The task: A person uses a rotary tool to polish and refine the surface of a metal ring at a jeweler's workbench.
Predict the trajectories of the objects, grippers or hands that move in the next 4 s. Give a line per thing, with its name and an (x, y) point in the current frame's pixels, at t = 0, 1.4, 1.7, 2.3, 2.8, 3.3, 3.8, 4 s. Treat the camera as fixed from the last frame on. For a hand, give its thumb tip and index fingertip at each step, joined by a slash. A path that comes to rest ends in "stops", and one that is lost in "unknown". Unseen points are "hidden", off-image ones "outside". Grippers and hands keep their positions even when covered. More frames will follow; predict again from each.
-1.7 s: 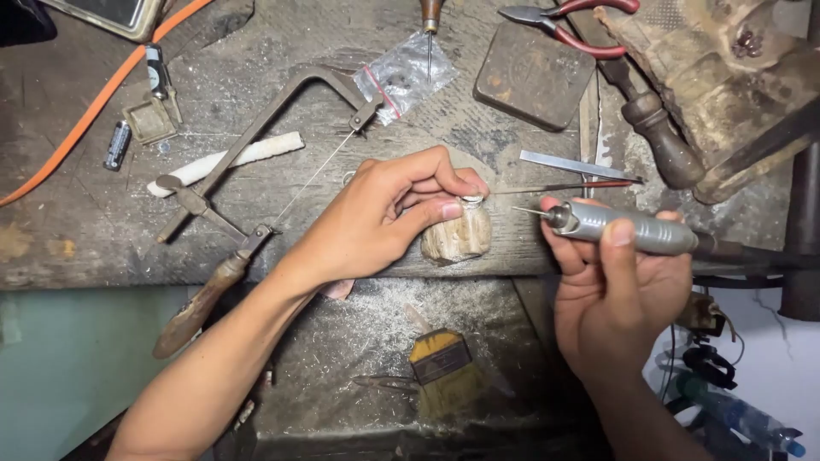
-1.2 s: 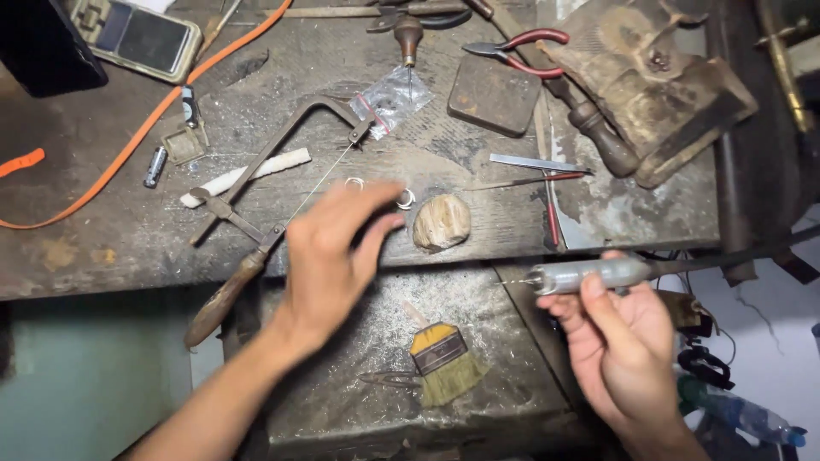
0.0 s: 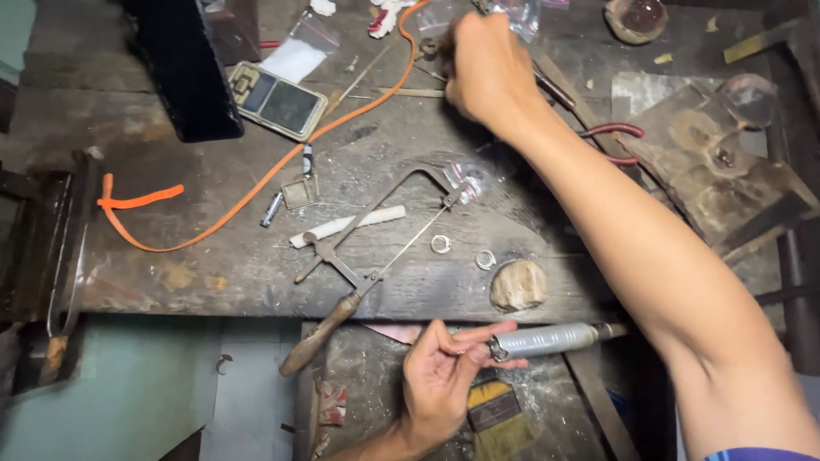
silver rotary tool handpiece: (545, 341) (545, 329) (562, 379) (629, 311) (599, 271) (595, 279) stops
left hand: (479, 347)/(460, 359) (494, 336)/(467, 348) (507, 409)/(491, 422) (474, 402)/(499, 388) (486, 410)/(528, 396) (530, 445)/(565, 437) (492, 433)/(525, 415) outside
right hand: (464, 81)/(467, 66) (605, 452)/(601, 420) (599, 416)/(634, 387) (647, 329)/(671, 307) (613, 287)/(624, 267) (560, 424)/(536, 365) (559, 426)/(538, 358) outside/(464, 406)

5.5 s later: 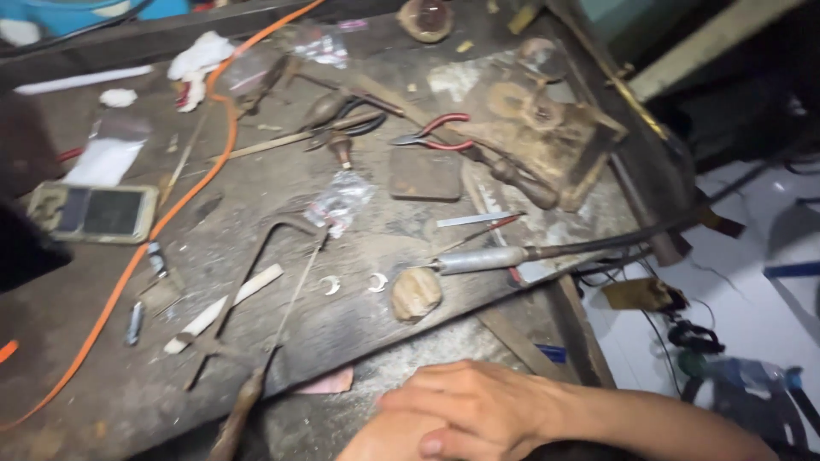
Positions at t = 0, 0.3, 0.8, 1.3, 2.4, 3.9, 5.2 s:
silver ring: (377, 282) (377, 282) (377, 282) (377, 282) (365, 317) hidden (343, 340)
jeweler's saw with wooden handle: (259, 323) (259, 323) (265, 309) (230, 273) (279, 195) stops
yellow-handled flat brush: (427, 428) (427, 428) (427, 428) (427, 428) (447, 433) (417, 359) (421, 421)
left hand: (451, 427)/(461, 422) (381, 410)/(423, 375) (267, 376)/(245, 344) (241, 341)/(237, 314) (367, 344)/(349, 318) (367, 390)/(344, 341) (371, 410)/(384, 388)
right hand: (424, 444)/(386, 398) (444, 381)/(420, 355) (436, 357)/(413, 355) (417, 369)/(407, 365) (461, 432)/(432, 375) (466, 355)/(450, 327) (478, 227)/(461, 209)

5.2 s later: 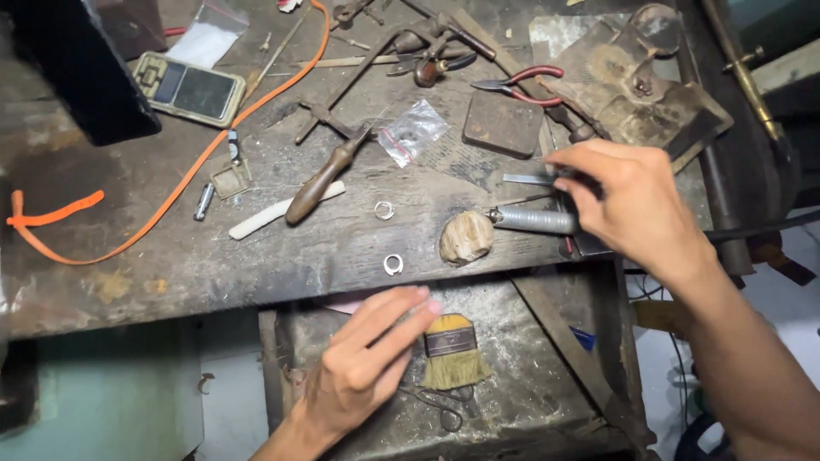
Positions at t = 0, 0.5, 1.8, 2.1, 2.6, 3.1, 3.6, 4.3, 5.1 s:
silver rotary tool handpiece: (536, 220) (536, 220) (520, 286) (520, 288) (532, 318) (518, 300) (496, 289) (523, 209) (518, 210)
awl with round wooden handle: (428, 70) (428, 70) (425, 72) (433, 97) (429, 92) (432, 98) stops
left hand: (410, 328)/(432, 306) (433, 335)/(453, 310) (462, 310)/(450, 319) (463, 312)/(450, 320) (486, 351)/(464, 352) (467, 326)/(452, 331) (453, 305)/(441, 317) (438, 304)/(432, 273) (249, 176)/(231, 177)
right hand: (554, 184)/(542, 161) (558, 205)/(544, 189) (449, 65)/(460, 55) (468, 104)/(477, 75) (415, 118)/(442, 114) (447, 144)/(459, 140) (506, 332)/(489, 273) (533, 232)/(536, 202) (545, 227)/(548, 218)

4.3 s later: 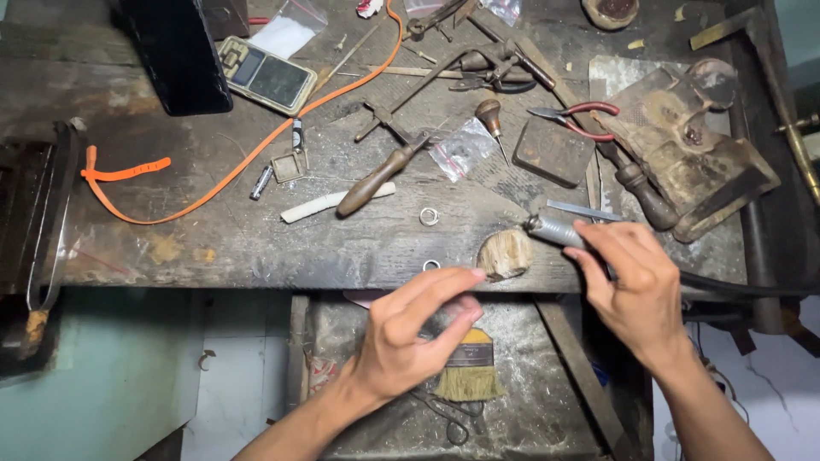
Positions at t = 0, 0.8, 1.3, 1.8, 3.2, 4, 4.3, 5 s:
silver rotary tool handpiece: (561, 232) (561, 230) (569, 230) (558, 211) stops
silver ring: (430, 266) (430, 266) (430, 266) (430, 266) (520, 208) (518, 220) stops
left hand: (477, 309)/(478, 278) (307, 162)/(290, 160) (300, 144)/(292, 151) (462, 316)/(457, 316) (542, 209)/(534, 192) (541, 214)/(534, 202) stops
right hand: (569, 255)/(577, 226) (587, 251)/(591, 242) (595, 252)/(600, 242) (495, 308)/(491, 295) (557, 207)/(553, 202) (554, 217)/(550, 211) (553, 217)/(544, 211) (546, 220)/(533, 211)

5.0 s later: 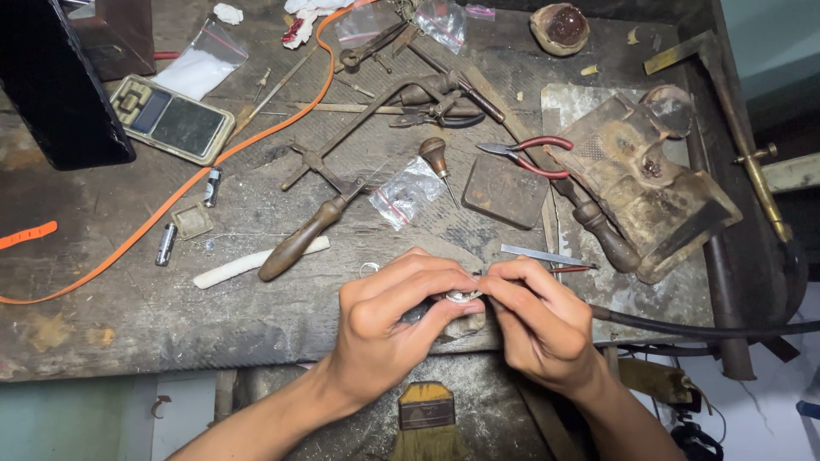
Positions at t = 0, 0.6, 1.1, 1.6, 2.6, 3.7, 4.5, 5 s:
silver ring: (460, 296) (463, 304) (466, 301) (475, 290) (483, 289) (475, 281) stops
small thin metal strip: (475, 293) hidden hidden (488, 294) hidden (489, 294) stops
left hand: (480, 302)/(473, 287) (475, 304)/(475, 293) (479, 302)/(477, 289) (480, 298)/(481, 281) (477, 297)/(487, 284) (470, 297)/(477, 280) (468, 291)/(475, 279) (468, 287)/(475, 278)
right hand: (496, 293)/(481, 282) (490, 297)/(474, 282) (490, 295)/(479, 278) (497, 295)/(498, 272) (498, 296)/(502, 289) (505, 298)/(508, 290) (514, 290)/(515, 288) (510, 291)/(512, 285)

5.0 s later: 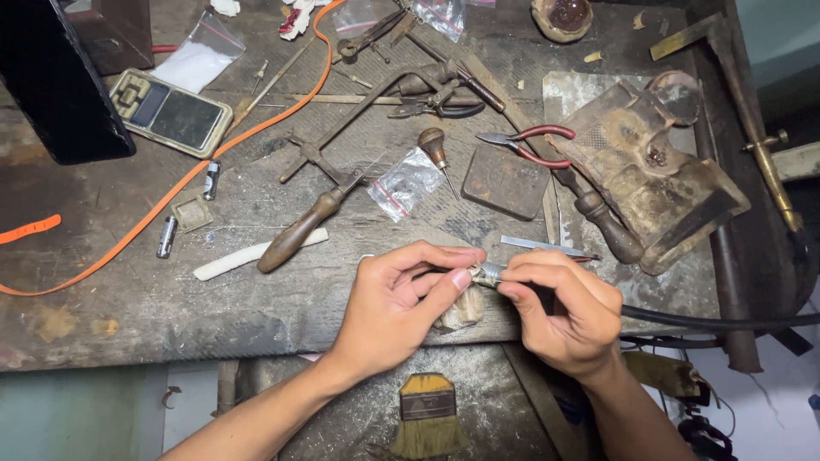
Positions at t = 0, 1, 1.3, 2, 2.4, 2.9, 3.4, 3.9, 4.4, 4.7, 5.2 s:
right hand: (507, 282)/(510, 276) (511, 275)/(509, 275) (503, 279)/(507, 278) (492, 278)/(502, 274) (489, 285)/(504, 274) (506, 279)/(509, 275) (496, 280)/(498, 274) (496, 284)/(498, 281) (500, 287)/(498, 294) stops

